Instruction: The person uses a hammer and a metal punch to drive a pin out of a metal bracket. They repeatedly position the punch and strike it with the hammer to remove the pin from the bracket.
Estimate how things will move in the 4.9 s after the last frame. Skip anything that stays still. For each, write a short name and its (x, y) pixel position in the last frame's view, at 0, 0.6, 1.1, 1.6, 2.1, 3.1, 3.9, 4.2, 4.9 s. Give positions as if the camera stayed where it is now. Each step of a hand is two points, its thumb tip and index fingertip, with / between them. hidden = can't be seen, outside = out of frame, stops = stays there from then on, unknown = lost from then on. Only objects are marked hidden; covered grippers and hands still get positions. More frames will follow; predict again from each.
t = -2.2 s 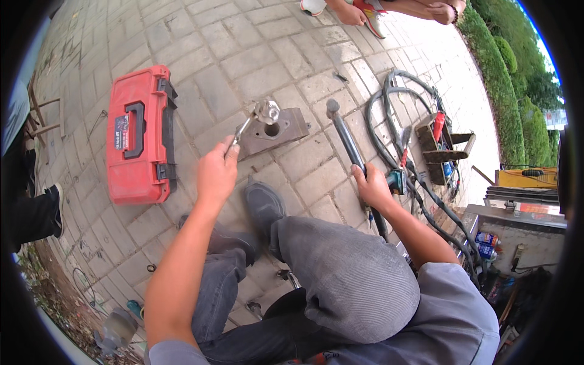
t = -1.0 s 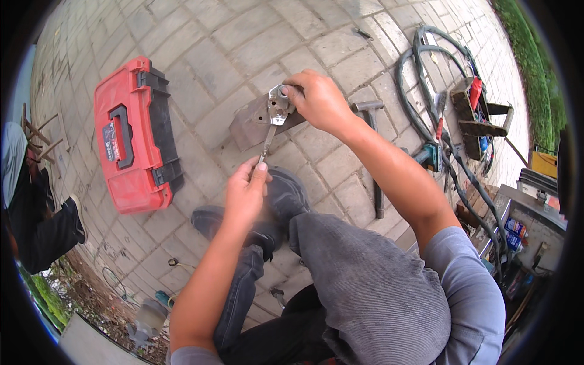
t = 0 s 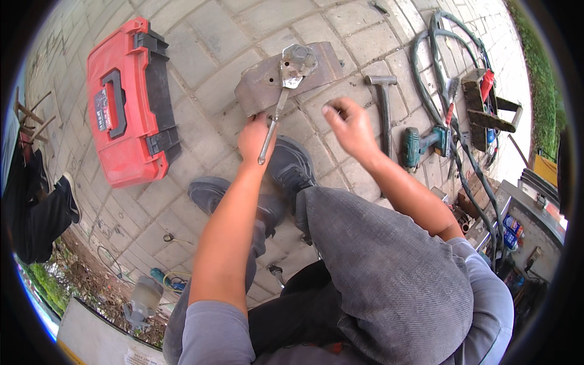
left hand: (276, 124)/(265, 116) (274, 125)/(273, 118) (286, 131)/(283, 124) (266, 140)/(272, 135) (279, 118)/(286, 125) (284, 118)/(287, 132) (271, 104)/(273, 102) (274, 107)/(275, 106) (260, 127)/(248, 118)
right hand: (325, 110)/(328, 109) (303, 131)/(305, 129) (297, 135)/(295, 134) (320, 103)/(319, 96) (301, 67)/(303, 60) (299, 57)/(295, 51) (308, 57)/(314, 50) (305, 58)/(313, 50) (374, 131)/(385, 128)

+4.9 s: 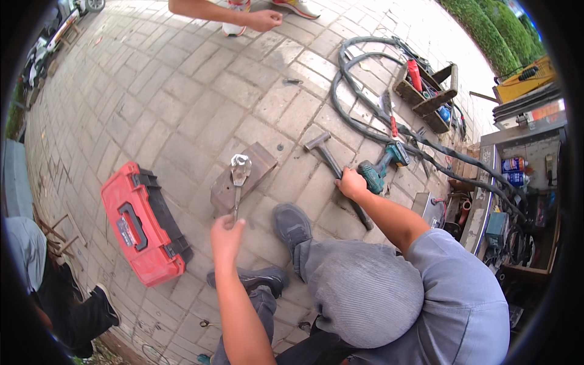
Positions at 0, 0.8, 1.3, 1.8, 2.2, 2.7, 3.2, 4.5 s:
steel hammer with pipe handle: (336, 171) (391, 166) stops
yellow power plug: hidden hidden hidden hidden hidden (499, 198) (544, 170) (545, 167)
left hand: (240, 220)/(231, 216) (219, 244)/(199, 212) (280, 261)/(265, 241) (359, 126)/(336, 103) (473, 123)/(458, 97) (432, 133)/(416, 120) (425, 105)/(408, 94) (419, 112)/(399, 100)
right hand: (337, 182)/(346, 174) (300, 156)/(297, 170) (410, 168)/(393, 172) (511, 223)/(507, 227) (495, 210)/(495, 207) (498, 204)/(497, 202) (544, 172)/(544, 174) (548, 165)/(543, 170)

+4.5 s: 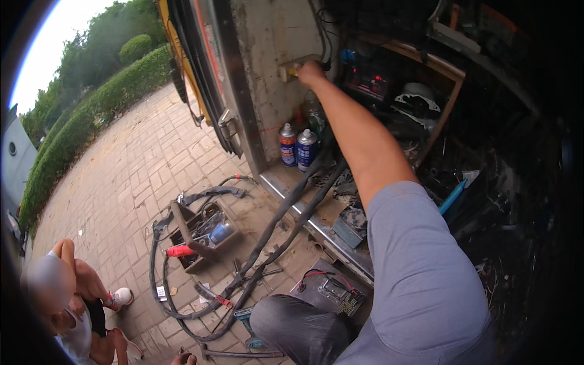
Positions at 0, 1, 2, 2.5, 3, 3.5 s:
dark sunglasses: hidden hidden hidden hidden (169, 355) outside
left hand: (194, 364)/(188, 363) (206, 363)/(203, 356) outside/(219, 364) (219, 357)/(206, 344) outside outside
right hand: (291, 64)/(298, 73) (510, 121)/(511, 115) unknown

